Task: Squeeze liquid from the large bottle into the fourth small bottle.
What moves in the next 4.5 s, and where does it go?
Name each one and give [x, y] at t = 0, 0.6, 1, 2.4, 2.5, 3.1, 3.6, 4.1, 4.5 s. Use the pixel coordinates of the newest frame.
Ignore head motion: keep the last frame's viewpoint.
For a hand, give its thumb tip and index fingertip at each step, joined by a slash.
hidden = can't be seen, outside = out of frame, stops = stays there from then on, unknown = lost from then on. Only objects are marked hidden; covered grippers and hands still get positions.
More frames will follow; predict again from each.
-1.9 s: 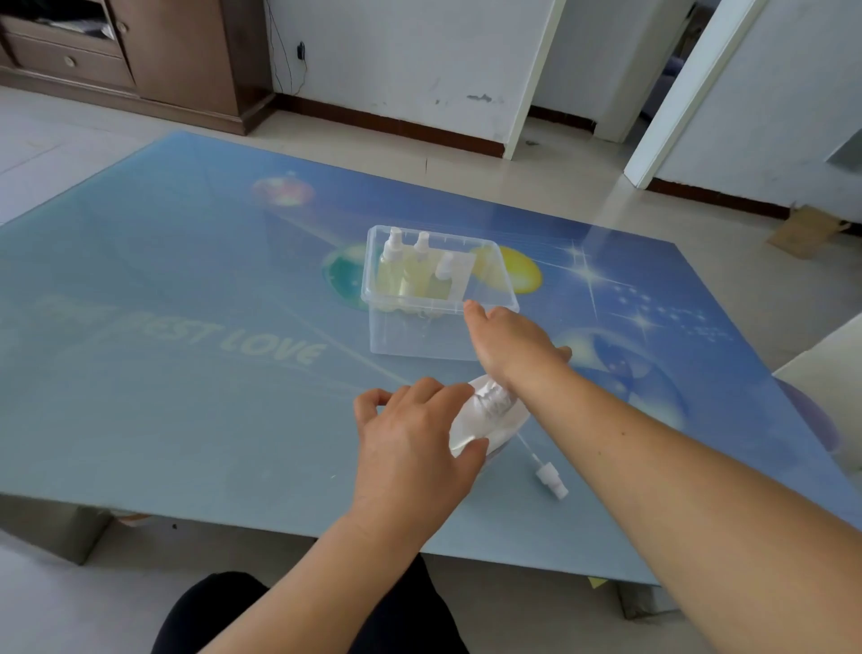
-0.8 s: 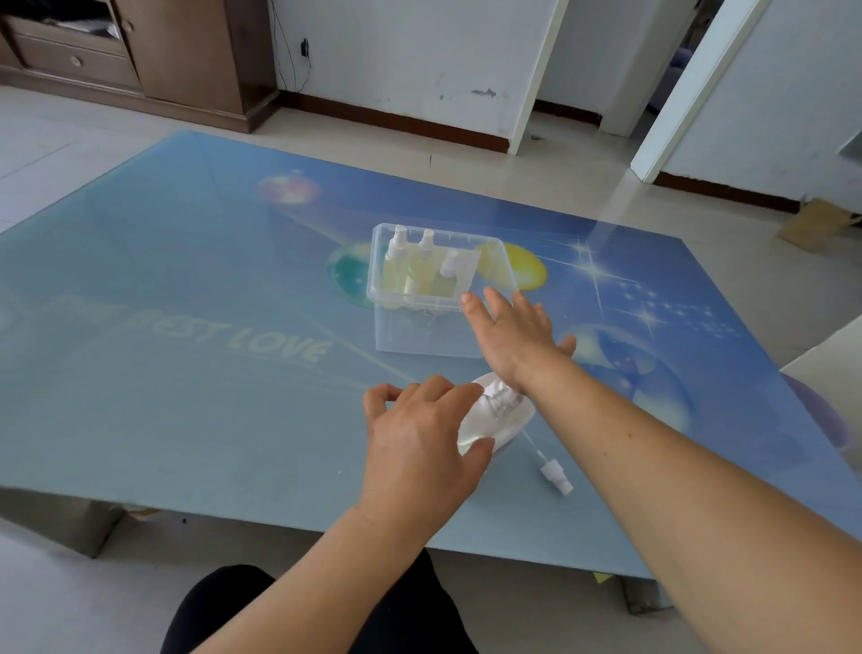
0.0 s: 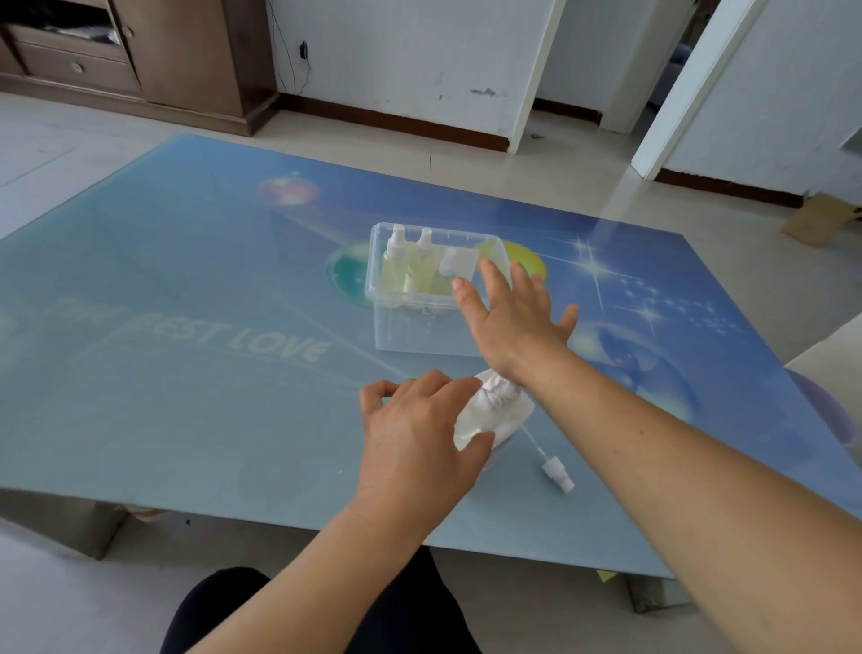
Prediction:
left hand: [486, 440]/[481, 406] [484, 439]/[479, 407] [480, 446]/[475, 415] [492, 435]/[487, 406] [496, 432]/[492, 400] [497, 431]/[492, 398] [493, 434]/[488, 405] [491, 440]/[485, 411] [503, 427]/[496, 396]
right hand: [458, 280]/[484, 256] [456, 280]/[481, 258] [457, 289]/[479, 276] [454, 276]/[478, 254] [457, 272]/[479, 248] [457, 274]/[476, 252] [453, 281]/[476, 260] [455, 288]/[474, 274] [463, 273]/[477, 267]

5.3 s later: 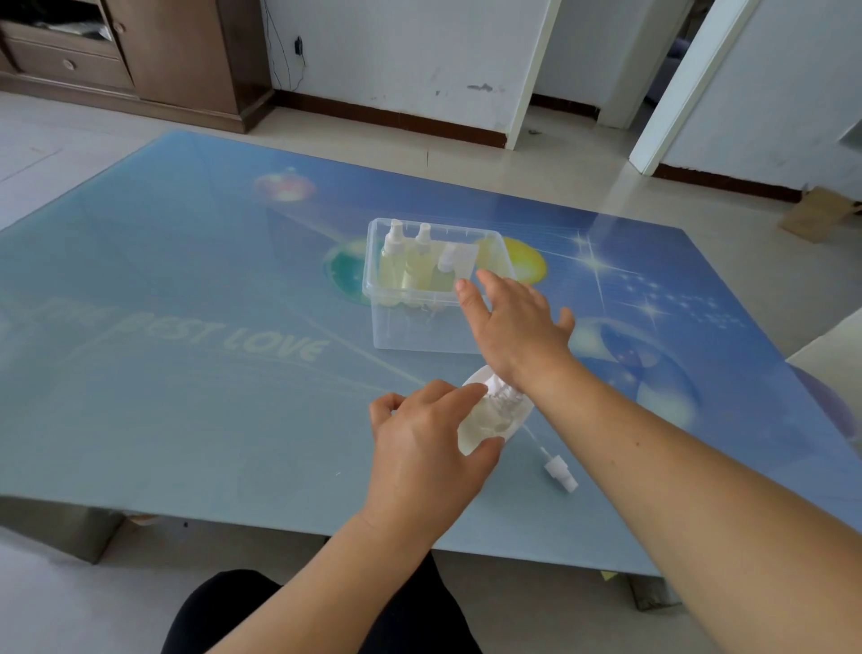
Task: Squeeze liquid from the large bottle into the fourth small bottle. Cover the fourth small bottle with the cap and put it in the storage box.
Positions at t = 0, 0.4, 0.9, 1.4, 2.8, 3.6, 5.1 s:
large white pump bottle: [500, 406] [501, 403] [502, 403] [500, 404] [499, 400] [482, 436] [482, 436]
small clear bottle: [481, 421] [483, 413] [488, 412] [482, 417] [484, 418] [486, 424] [527, 491]
white spray cap with tube: [560, 473] [560, 473] [560, 473] [560, 473] [560, 473] [560, 473] [585, 454]
left hand: [498, 440]/[492, 406] [501, 428]/[496, 391] [506, 425]/[501, 389] [501, 431]/[497, 392] [502, 435]/[497, 397] [509, 441]/[499, 410] [546, 510]/[535, 472]
right hand: [462, 279]/[476, 269] [463, 266]/[476, 258] [466, 263]/[482, 250] [459, 273]/[475, 260] [463, 260]/[471, 266] [529, 220]/[507, 245] [572, 445]/[582, 422]

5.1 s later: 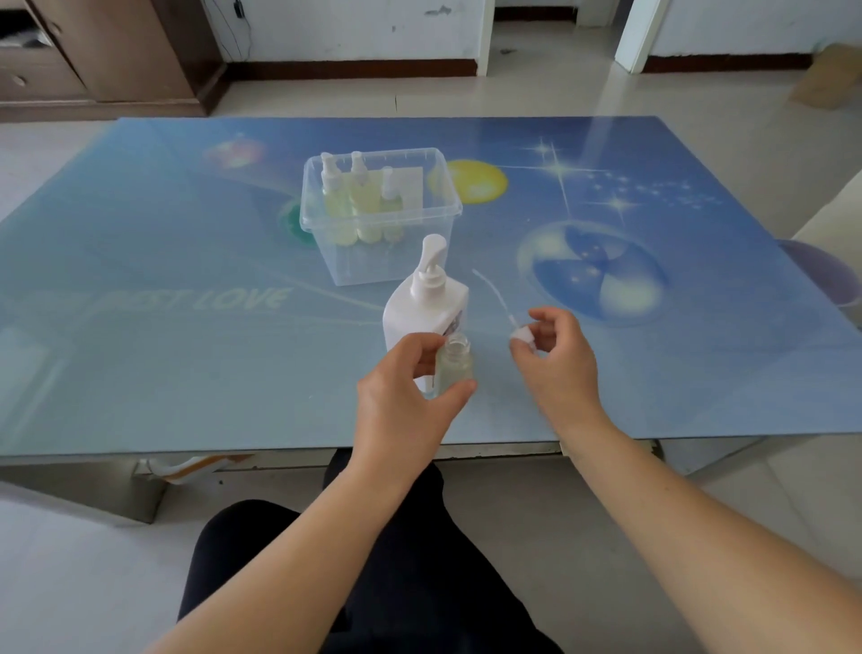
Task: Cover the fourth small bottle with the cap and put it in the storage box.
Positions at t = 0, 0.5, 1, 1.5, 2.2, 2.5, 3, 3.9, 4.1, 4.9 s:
small clear bottle: [453, 368] [400, 365] [329, 375] [340, 384] [349, 389] [343, 382] [314, 369] [269, 323] [276, 302] [337, 202]
white spray cap with tube: [524, 337] [505, 327] [442, 348] [379, 337] [368, 346] [360, 337] [332, 328] [293, 268] [293, 247] [336, 140]
left hand: [475, 384]/[455, 348] [423, 374]/[400, 339] [362, 378]/[334, 356] [367, 391]/[349, 363] [379, 394]/[365, 363] [380, 382]/[360, 352] [356, 371]/[333, 343] [330, 317]/[301, 288] [332, 304]/[306, 276] [369, 205]/[358, 181]
right hand: [516, 333]/[527, 312] [487, 319]/[506, 300] [431, 348]/[433, 320] [373, 342]/[356, 324] [335, 355]/[361, 344] [341, 347]/[359, 338] [324, 338]/[330, 318] [296, 298]/[292, 278] [284, 276]/[299, 262] [321, 159]/[330, 160]

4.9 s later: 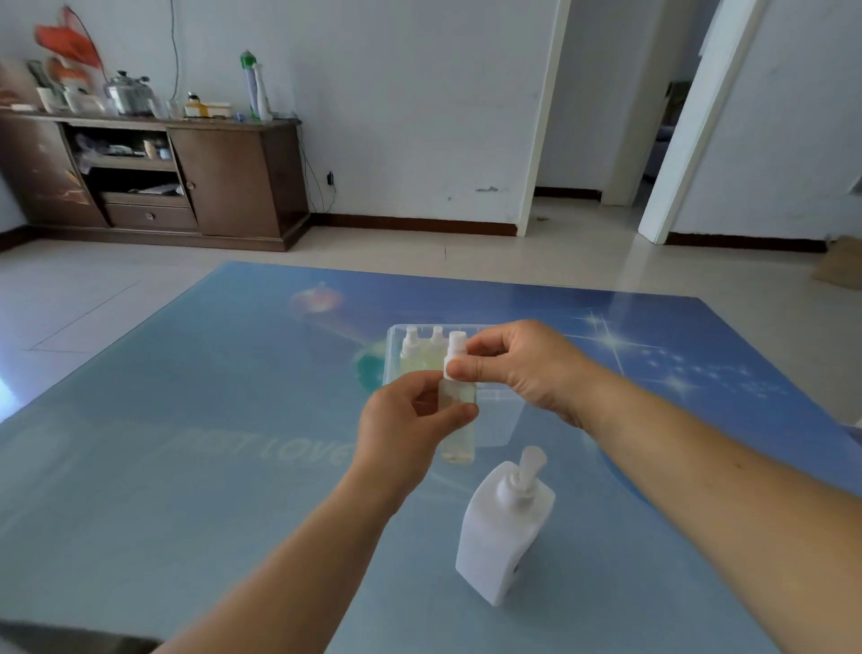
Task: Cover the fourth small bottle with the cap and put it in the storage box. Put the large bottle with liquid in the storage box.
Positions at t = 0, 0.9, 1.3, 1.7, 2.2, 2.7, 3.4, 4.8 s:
large white pump bottle: [502, 526] [502, 526] [502, 526] [502, 526] [502, 526] [504, 522] [474, 364] [435, 390]
small clear bottle: [457, 415] [486, 357] [481, 371] [481, 374] [481, 374] [481, 374] hidden hidden
white spray cap with tube: [457, 353] [488, 332] [482, 349] [484, 351] [484, 351] [484, 351] hidden hidden
left hand: [475, 407]/[465, 382] [460, 357]/[465, 337] [456, 367]/[459, 350] [457, 365]/[459, 345] [456, 378]/[463, 350] [527, 562]/[483, 475] [482, 388]/[461, 313] [416, 367]/[411, 338]
right hand: [439, 366]/[441, 360] [479, 331]/[492, 338] [483, 340]/[484, 349] [485, 339]/[483, 322] [499, 353]/[493, 337] [545, 530]/[483, 461] [486, 389]/[477, 319] [451, 372]/[460, 345]

